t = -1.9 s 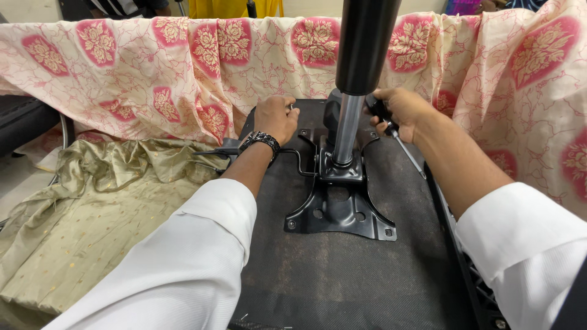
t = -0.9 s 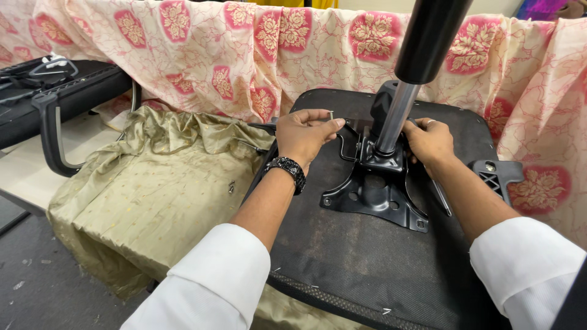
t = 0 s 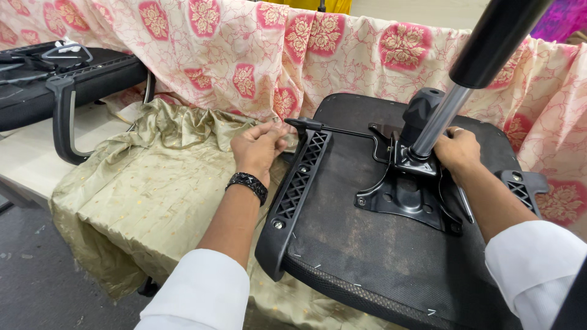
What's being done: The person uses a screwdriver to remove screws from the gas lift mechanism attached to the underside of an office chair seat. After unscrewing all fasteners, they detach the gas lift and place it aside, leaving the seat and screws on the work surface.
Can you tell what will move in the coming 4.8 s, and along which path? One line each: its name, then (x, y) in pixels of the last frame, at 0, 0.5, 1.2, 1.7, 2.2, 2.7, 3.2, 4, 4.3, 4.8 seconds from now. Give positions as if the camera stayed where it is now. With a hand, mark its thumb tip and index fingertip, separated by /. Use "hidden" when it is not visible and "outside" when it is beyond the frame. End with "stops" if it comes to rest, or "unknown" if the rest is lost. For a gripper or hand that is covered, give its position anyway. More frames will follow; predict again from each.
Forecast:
gas lift with mounting plate and wheeled base: (449, 105) (449, 105) (449, 105) (449, 105) (449, 105) (449, 105) (438, 98) (438, 96) (442, 74) (381, 3)
black-handled screwdriver: (459, 191) (460, 194) (461, 193) (461, 193) (455, 164) (496, 157) (452, 160) (459, 160) (459, 162) (448, 161)
small metal screw: (276, 122) (241, 172) hidden hidden hidden (238, 185) stops
left hand: (282, 125)/(283, 125) (246, 175)/(242, 174) (239, 193)/(238, 193) (229, 189)/(225, 188) (278, 117)/(282, 114) (369, 97)/(362, 90) (478, 109)/(443, 118) (475, 85)/(454, 114) (480, 62)/(461, 94) outside/(404, 36)
right hand: (430, 132)/(441, 134) (430, 130)/(443, 138) (433, 134)/(438, 137) (431, 132)/(439, 134) (449, 126)/(449, 134) (471, 165)/(482, 148) (444, 166)/(450, 150) (457, 167)/(449, 148) (458, 169)/(451, 149) (448, 168)/(441, 150)

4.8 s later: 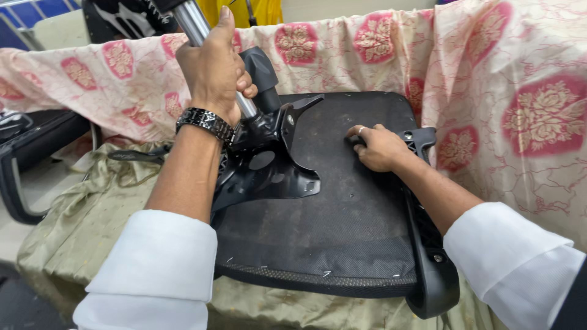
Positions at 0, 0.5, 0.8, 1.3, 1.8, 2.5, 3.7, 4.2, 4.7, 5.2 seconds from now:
gas lift with mounting plate and wheeled base: (197, 29) (79, 97) (75, 145) (83, 167) (98, 166) (102, 172) (130, 170) (126, 173) stops
black-handled screwdriver: (356, 141) (367, 149) (382, 142) (426, 163) (434, 164) (453, 160) (440, 157) (426, 168) (428, 175) (407, 167)
left hand: (226, 9)/(227, 52) (120, 93)/(108, 117) (112, 136)/(104, 152) (116, 164)/(104, 172) (126, 164)/(120, 171) (129, 169)/(124, 177) (151, 185)/(137, 189) (231, 163)/(222, 174) (273, 175)/(263, 159) (259, 176)/(243, 164)
right hand: (356, 148)/(349, 133) (364, 154)/(359, 140) (373, 149)/(377, 136) (379, 142)/(401, 131) (385, 142)/(407, 130) (405, 137)/(436, 137) (382, 128)/(411, 118) (376, 139)/(398, 121) (403, 149)/(404, 128) (399, 137)/(407, 113)

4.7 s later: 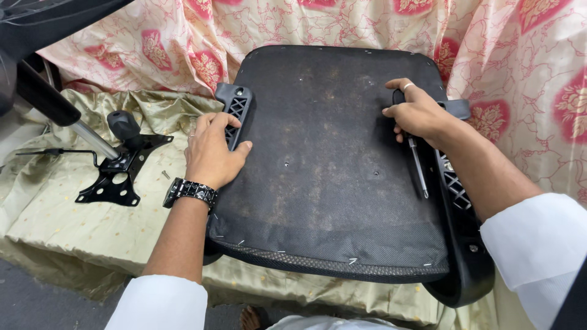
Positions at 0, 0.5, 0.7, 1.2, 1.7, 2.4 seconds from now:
black-handled screwdriver: (410, 139) (390, 132) (357, 131) (306, 129) (295, 127) (296, 132)
left hand: (247, 146)/(234, 127) (231, 148)/(210, 134) (230, 152)/(216, 138) (240, 155)/(219, 120) (235, 153)/(200, 117) (243, 132)/(213, 91)
right hand: (386, 112)/(387, 88) (384, 99)/(392, 71) (355, 100)/(377, 74) (302, 102)/(329, 83) (292, 108)/(322, 79) (293, 99)/(308, 89)

